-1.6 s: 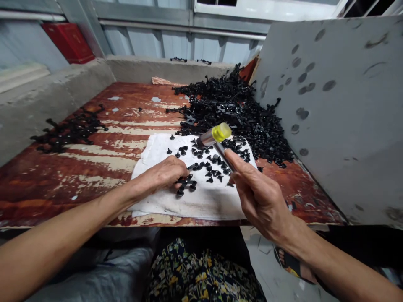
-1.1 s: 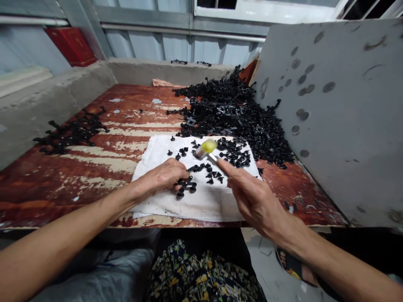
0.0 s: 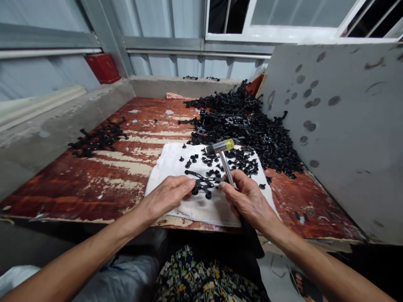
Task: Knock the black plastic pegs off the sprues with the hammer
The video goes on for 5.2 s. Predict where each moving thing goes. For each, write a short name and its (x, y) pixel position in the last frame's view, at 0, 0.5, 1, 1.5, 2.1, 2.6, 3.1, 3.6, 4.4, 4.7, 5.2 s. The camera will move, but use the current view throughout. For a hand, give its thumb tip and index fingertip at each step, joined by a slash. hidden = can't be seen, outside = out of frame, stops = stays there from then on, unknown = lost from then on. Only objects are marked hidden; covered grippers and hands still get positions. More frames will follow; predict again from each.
small hammer with yellow and black head: (231, 181) (224, 185) (226, 183) (226, 182) (218, 172) (216, 174) (218, 177) (219, 177) (218, 177) (218, 177) (208, 163)
black plastic sprue with pegs: (201, 181) (178, 174) (177, 173) (178, 174) (176, 172) stops
left hand: (198, 181)/(192, 193) (187, 171)/(178, 179) (185, 171)/(179, 175) (183, 171)/(180, 176) (181, 172)/(177, 175) stops
right hand: (220, 182)/(224, 185) (217, 187)/(220, 193) (219, 186)/(221, 191) (219, 186)/(221, 191) (219, 177)/(209, 161) (218, 178)/(208, 163) (219, 180)/(211, 166) (219, 180)/(210, 166) (220, 180)/(211, 165) (220, 180)/(211, 165) (214, 172)/(200, 154)

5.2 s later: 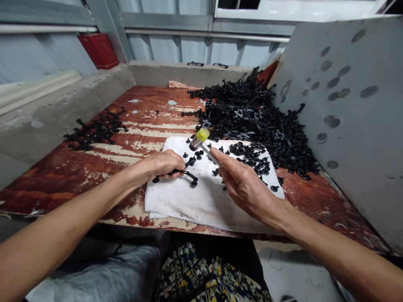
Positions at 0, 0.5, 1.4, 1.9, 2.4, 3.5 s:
small hammer with yellow and black head: (216, 161) (217, 153) (287, 178) (321, 199) (321, 208) (330, 213)
black plastic sprue with pegs: (178, 171) (178, 172) (180, 168) (176, 168) (171, 168) (165, 161)
right hand: (223, 172)/(207, 151) (224, 169)/(208, 146) (285, 180)/(275, 168) (322, 185)/(325, 183) (327, 184)/(312, 175) (320, 189)/(319, 192)

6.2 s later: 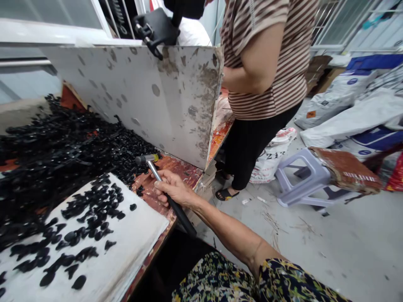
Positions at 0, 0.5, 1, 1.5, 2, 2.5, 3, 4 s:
small hammer with yellow and black head: (161, 185) (165, 186) (170, 193) (174, 197) (174, 196) (171, 198) (168, 197) (167, 209)
black plastic sprue with pegs: hidden hidden hidden (154, 192) (156, 191) (150, 189) (138, 201) outside
right hand: (151, 184)/(154, 176) (154, 187)/(156, 177) (152, 181)/(154, 187) (155, 183)/(151, 185) (157, 188)/(155, 187) (151, 192)/(158, 187) (151, 200)/(146, 192) (143, 200)/(149, 194)

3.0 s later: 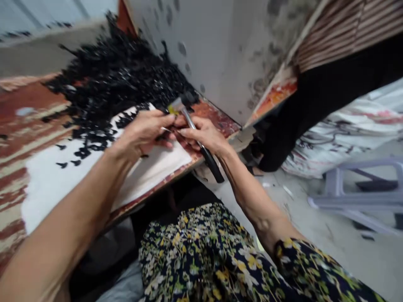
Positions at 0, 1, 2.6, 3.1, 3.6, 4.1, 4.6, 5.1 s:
small hammer with yellow and black head: (196, 136) (194, 143) (187, 131) (150, 139) (112, 147) (73, 155) (60, 152) (65, 155)
black plastic sprue with pegs: (169, 129) (58, 199) (49, 189) (47, 191) (42, 193) (45, 191) (47, 190) (42, 190)
left hand: (178, 120)/(176, 123) (66, 180)/(64, 191) (59, 171)/(51, 185) (58, 173)/(48, 189) (56, 175)/(44, 190) (56, 177)/(48, 187) (57, 177)/(49, 186) (57, 175)/(46, 186)
right hand: (180, 132)/(177, 124) (174, 124)/(179, 126) (172, 127)/(177, 130) unknown

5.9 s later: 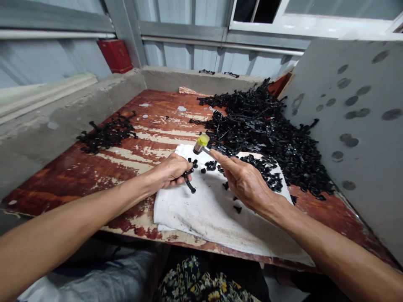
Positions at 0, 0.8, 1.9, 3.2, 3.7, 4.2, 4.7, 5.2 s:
small hammer with yellow and black head: (215, 157) (209, 163) (225, 175) (248, 184) (246, 184) (241, 179) (226, 166) (223, 168)
black plastic sprue with pegs: (186, 174) (188, 174) (198, 192) (197, 169) stops
left hand: (191, 167)/(189, 177) (193, 169)/(189, 174) (208, 188)/(196, 187) (197, 166)/(194, 171) (198, 167)/(193, 169) (200, 167)/(194, 167) (200, 167)/(193, 163) (199, 167)/(194, 166)
right hand: (227, 169)/(209, 152) (226, 173)/(207, 156) (212, 176)/(218, 179) (235, 179)/(240, 186) (234, 179)/(239, 187) (236, 178)/(228, 175) (238, 180)/(221, 159) (238, 183)/(219, 162)

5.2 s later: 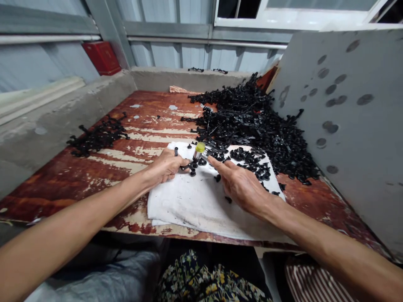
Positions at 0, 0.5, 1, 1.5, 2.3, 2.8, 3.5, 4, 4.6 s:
small hammer with yellow and black head: (212, 162) (211, 163) (221, 163) (231, 162) (231, 161) (223, 157) (225, 153) (217, 163) (239, 169)
black plastic sprue with pegs: (188, 164) (188, 166) (195, 173) (197, 170) (197, 171) (195, 171) (196, 171) (195, 171) (208, 174)
left hand: (190, 163)/(185, 162) (190, 164)/(186, 164) (198, 167)/(192, 172) (202, 164)/(195, 169) (200, 164)/(195, 170) (197, 166)/(192, 169) (198, 166)/(192, 170) (197, 167)/(191, 171) (206, 169)/(194, 175)
right hand: (227, 175)/(209, 156) (227, 177)/(209, 159) (236, 173)/(218, 159) (244, 173)/(228, 157) (244, 172)/(228, 157) (235, 169)/(219, 151) (234, 167)/(218, 147) (231, 172)/(214, 155) (224, 166)/(228, 167)

